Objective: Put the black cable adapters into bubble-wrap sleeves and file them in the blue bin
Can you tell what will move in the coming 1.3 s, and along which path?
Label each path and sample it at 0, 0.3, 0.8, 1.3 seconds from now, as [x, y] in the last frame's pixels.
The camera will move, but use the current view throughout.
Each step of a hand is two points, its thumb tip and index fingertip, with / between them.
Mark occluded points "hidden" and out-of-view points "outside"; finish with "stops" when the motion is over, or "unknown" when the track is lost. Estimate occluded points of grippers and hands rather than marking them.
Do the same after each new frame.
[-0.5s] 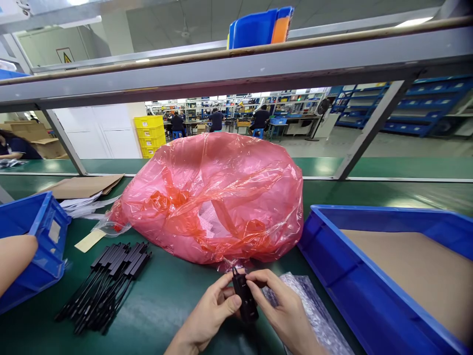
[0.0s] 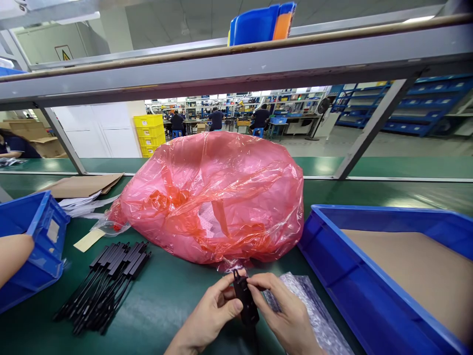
right hand: [253, 288]/[248, 288] [252, 289]/[249, 291] [260, 283]/[259, 289] [250, 284]/[242, 277]

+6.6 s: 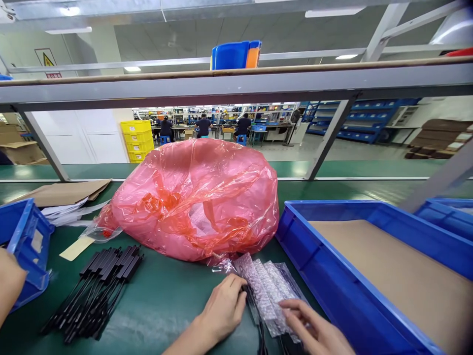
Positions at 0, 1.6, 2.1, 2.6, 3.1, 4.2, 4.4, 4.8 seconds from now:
bundle of bubble-wrapped cable adapters: [272, 294] outside [389, 274] [390, 224] [332, 211] stops
black cable adapter: [246, 292] [227, 279] [226, 276] [228, 277] [202, 262] [205, 262] [214, 261] [211, 263]
left hand: [244, 295]/[251, 288] [229, 282]/[238, 281] [231, 279]/[237, 277] [234, 274]/[237, 280] [210, 260]/[214, 259] [205, 265]/[202, 268] [216, 265]/[213, 265] [205, 260]/[205, 268]
right hand: [293, 305]/[289, 305] outside/[382, 318] unknown

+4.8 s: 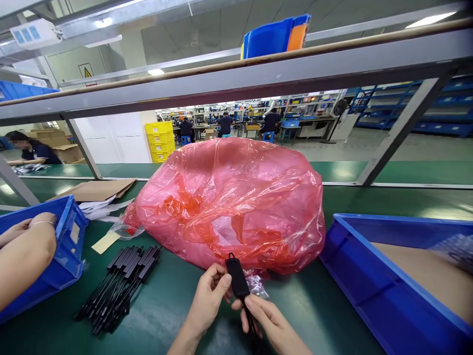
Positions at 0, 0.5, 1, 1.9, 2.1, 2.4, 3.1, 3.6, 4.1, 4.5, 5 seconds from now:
black cable adapter: [237, 278] [233, 281] [252, 300] [252, 301] [252, 300] [252, 300] [250, 296] [246, 293] [248, 297] [243, 291] [239, 284]
left hand: [231, 275]/[230, 282] [233, 279]/[231, 274] [248, 295]/[257, 286] [249, 298]/[255, 284] [249, 299]/[254, 287] [249, 298]/[253, 285] [245, 290]/[252, 281] [240, 286]/[246, 278] [245, 291]/[251, 282] [238, 284]/[244, 277] [235, 282]/[234, 271]
right hand: [245, 296]/[233, 311] [240, 302]/[239, 316] [258, 288]/[256, 289] [259, 290]/[256, 291] [260, 292]/[256, 292] [259, 293]/[257, 296] [276, 278]/[275, 287] [266, 283]/[268, 286] [263, 290]/[257, 278] [263, 280]/[263, 289] [249, 304]/[257, 317]

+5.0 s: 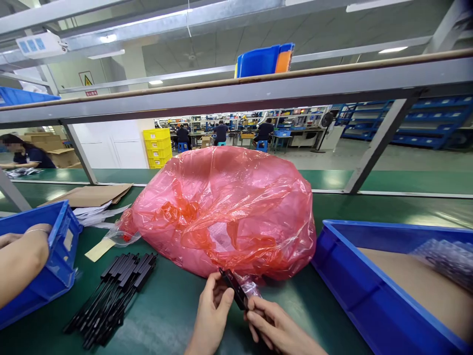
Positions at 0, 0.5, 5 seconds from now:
black cable adapter: [236, 290] [243, 276] hidden
left hand: [231, 288]/[230, 277] [237, 308]/[243, 300] [139, 291]/[142, 286]
right hand: [245, 310]/[253, 324] [258, 292]/[250, 308] unknown

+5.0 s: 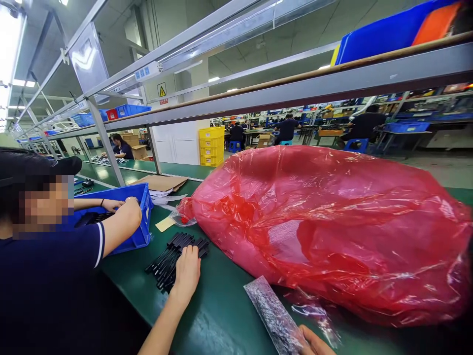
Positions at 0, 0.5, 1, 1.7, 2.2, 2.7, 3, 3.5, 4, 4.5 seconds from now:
black cable adapter: hidden [211, 259] [299, 293] [293, 296] [312, 322] [314, 326] [315, 327] [315, 325] [314, 326] [312, 321]
left hand: [196, 259]/[198, 256] [210, 263]/[212, 260] [298, 293]/[290, 286] [295, 296]/[295, 286] [310, 318]/[318, 313] [315, 328]/[323, 320] [315, 328]/[319, 321] [315, 328]/[319, 320] [317, 332]/[316, 321] [314, 324]/[309, 313]

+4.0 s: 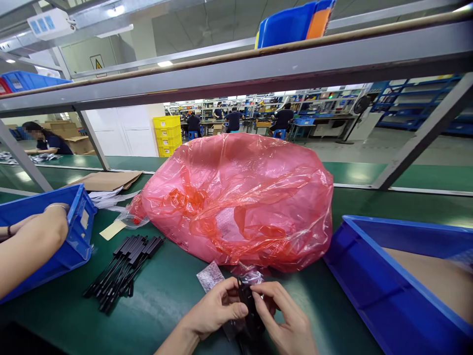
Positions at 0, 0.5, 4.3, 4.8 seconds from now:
bubble-wrap sleeve: hidden hidden [176, 267] [178, 257]
left hand: [250, 312]/[251, 297] [248, 304]/[246, 292] [193, 287]/[194, 285] [187, 276]/[185, 276]

